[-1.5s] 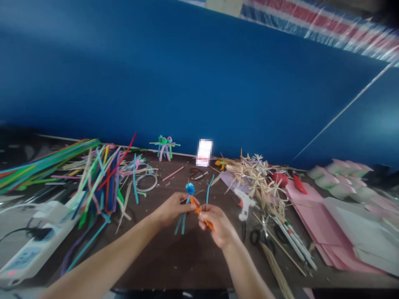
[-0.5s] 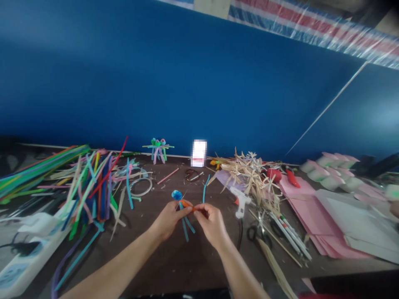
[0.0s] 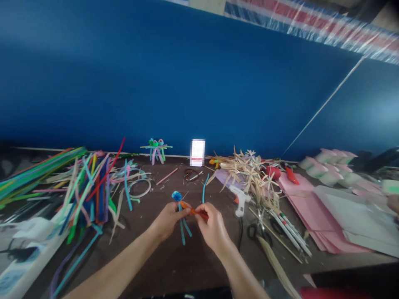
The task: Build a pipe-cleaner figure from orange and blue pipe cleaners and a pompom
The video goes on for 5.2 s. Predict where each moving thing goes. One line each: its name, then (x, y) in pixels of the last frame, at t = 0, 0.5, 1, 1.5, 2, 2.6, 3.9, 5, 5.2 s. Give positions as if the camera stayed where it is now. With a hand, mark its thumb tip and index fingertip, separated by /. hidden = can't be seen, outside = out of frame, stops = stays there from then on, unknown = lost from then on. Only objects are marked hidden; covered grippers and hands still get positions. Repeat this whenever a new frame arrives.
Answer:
white hot glue gun: (241, 199) (241, 199) (241, 199) (240, 195) (212, 208) (210, 207) (243, 201) stops
left hand: (192, 209)/(192, 211) (194, 209)/(194, 210) (192, 208)/(191, 208) (189, 203)/(189, 202) (185, 197)/(185, 199) (187, 197)/(186, 200) (189, 205)/(188, 208) (191, 209)/(192, 213) (191, 212)/(192, 215)
right hand: (199, 215)/(195, 215) (201, 217)/(196, 215) (221, 205)/(221, 203) (239, 202)/(242, 206) (212, 220)/(215, 213) (210, 219)/(213, 214) (197, 216)/(191, 208) (197, 214)/(194, 215) (195, 216)/(194, 217)

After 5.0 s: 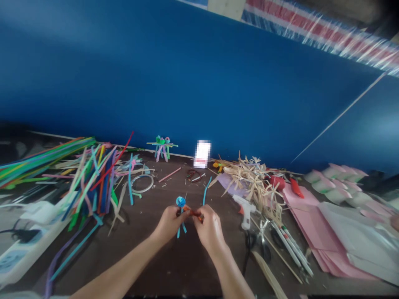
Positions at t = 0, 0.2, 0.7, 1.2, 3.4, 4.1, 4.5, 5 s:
blue and orange pipe-cleaner figure with pompom head: (184, 209) (184, 210) (188, 216) (185, 207) (195, 205) stops
long orange pipe cleaner: hidden hidden hidden hidden (87, 167) (172, 212) (188, 224) (209, 219)
left hand: (191, 211)/(192, 215) (191, 213)/(192, 217) (192, 222)/(192, 226) (190, 211)/(189, 212) (103, 152)/(107, 155) (172, 195)/(172, 195) (191, 214)/(190, 213) (190, 203)/(199, 202)
right hand: (197, 217)/(194, 217) (195, 218)/(194, 220) (191, 226)/(192, 229) (192, 220)/(192, 220) (196, 211)/(198, 219) (199, 210)/(199, 209) (186, 237)/(187, 243) (204, 225)/(200, 225)

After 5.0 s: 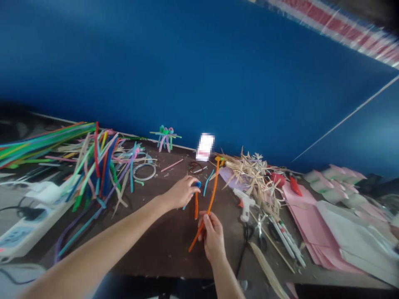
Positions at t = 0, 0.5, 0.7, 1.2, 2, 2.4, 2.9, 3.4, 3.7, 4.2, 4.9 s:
blue and orange pipe-cleaner figure with pompom head: (196, 194) (190, 195) (190, 192) (193, 204) (194, 216) (191, 218) (188, 206) (188, 207) (184, 206) (184, 207) (186, 210)
white hot glue gun: (246, 203) (246, 203) (246, 203) (246, 203) (246, 203) (246, 203) (246, 200) (239, 198) (214, 203) (211, 204) (239, 198)
long orange pipe cleaner: (209, 209) (212, 214) (226, 205) (266, 193) (228, 171) (211, 172) (162, 165) (138, 168) (111, 199) (130, 180) (175, 162)
left hand: (192, 193)/(200, 193) (191, 194)/(190, 194) (191, 192)/(190, 195) (191, 203)/(193, 203) (193, 214)/(192, 214) (191, 217)/(190, 219) (189, 206)/(189, 207) (189, 205)/(189, 206) (185, 202)/(185, 204) (186, 204)/(186, 206) (185, 207)/(187, 209)
right hand: (205, 215)/(200, 215) (205, 219)/(205, 213) (211, 215)/(213, 207) (227, 196)/(223, 191) (208, 190)/(203, 189) (197, 197)/(195, 192) (242, 203)/(246, 205) (239, 205)/(239, 205) (219, 215)/(221, 210) (216, 217)/(218, 211) (241, 203)/(244, 198)

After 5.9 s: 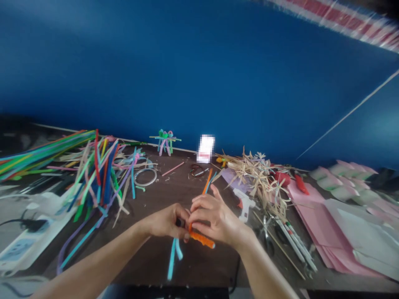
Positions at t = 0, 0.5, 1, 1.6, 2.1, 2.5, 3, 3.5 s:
blue and orange pipe-cleaner figure with pompom head: (188, 234) (193, 218) (193, 220) (194, 213) (196, 206) (197, 208) (197, 208) (200, 203)
long orange pipe cleaner: (205, 189) (221, 193) (223, 193) (227, 198) (228, 206) stops
left hand: (192, 240)/(190, 241) (195, 220)/(195, 222) (195, 224)/(194, 224) (198, 216)/(195, 216) (195, 205)/(194, 208) (195, 208)/(196, 209) (196, 207)/(198, 208) (198, 202)/(200, 204)
right hand: (193, 226)/(189, 227) (197, 220)/(191, 215) (200, 221)/(192, 217) (203, 213)/(196, 212) (198, 209)/(196, 212) (198, 207)/(198, 211) (200, 207)/(198, 210) (202, 205)/(201, 209)

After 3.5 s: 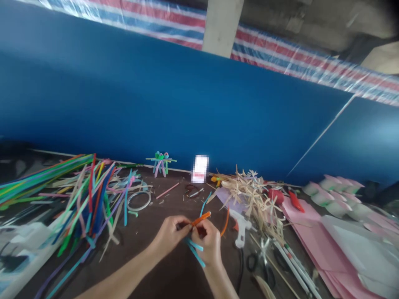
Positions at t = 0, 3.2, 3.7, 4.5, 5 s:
blue and orange pipe-cleaner figure with pompom head: (194, 227) (202, 226) (200, 223) (197, 242) (199, 232)
long orange pipe cleaner: (224, 230) (225, 266) hidden hidden (228, 262)
left hand: (191, 225)/(194, 228) (201, 224)/(201, 226) (197, 220)/(201, 220) (194, 239)/(199, 241) (198, 226)/(200, 225)

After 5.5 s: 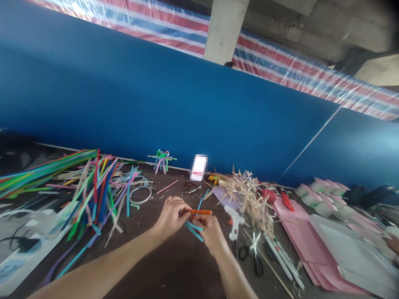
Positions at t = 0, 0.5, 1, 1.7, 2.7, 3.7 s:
blue and orange pipe-cleaner figure with pompom head: (193, 216) (193, 219) (190, 223) (190, 211) (187, 213) (188, 219)
long orange pipe cleaner: (227, 249) (234, 250) (229, 232) (231, 231) (231, 228) hidden
left hand: (190, 212)/(192, 214) (189, 216)/(191, 217) (190, 219)/(191, 219) (194, 212)/(196, 213) (195, 213)/(195, 212) (193, 224)/(195, 221)
right hand: (190, 220)/(188, 225) (200, 225)/(193, 219) (197, 224)/(190, 220) (200, 219)/(196, 213) (200, 218)/(197, 219) (198, 223)/(197, 225)

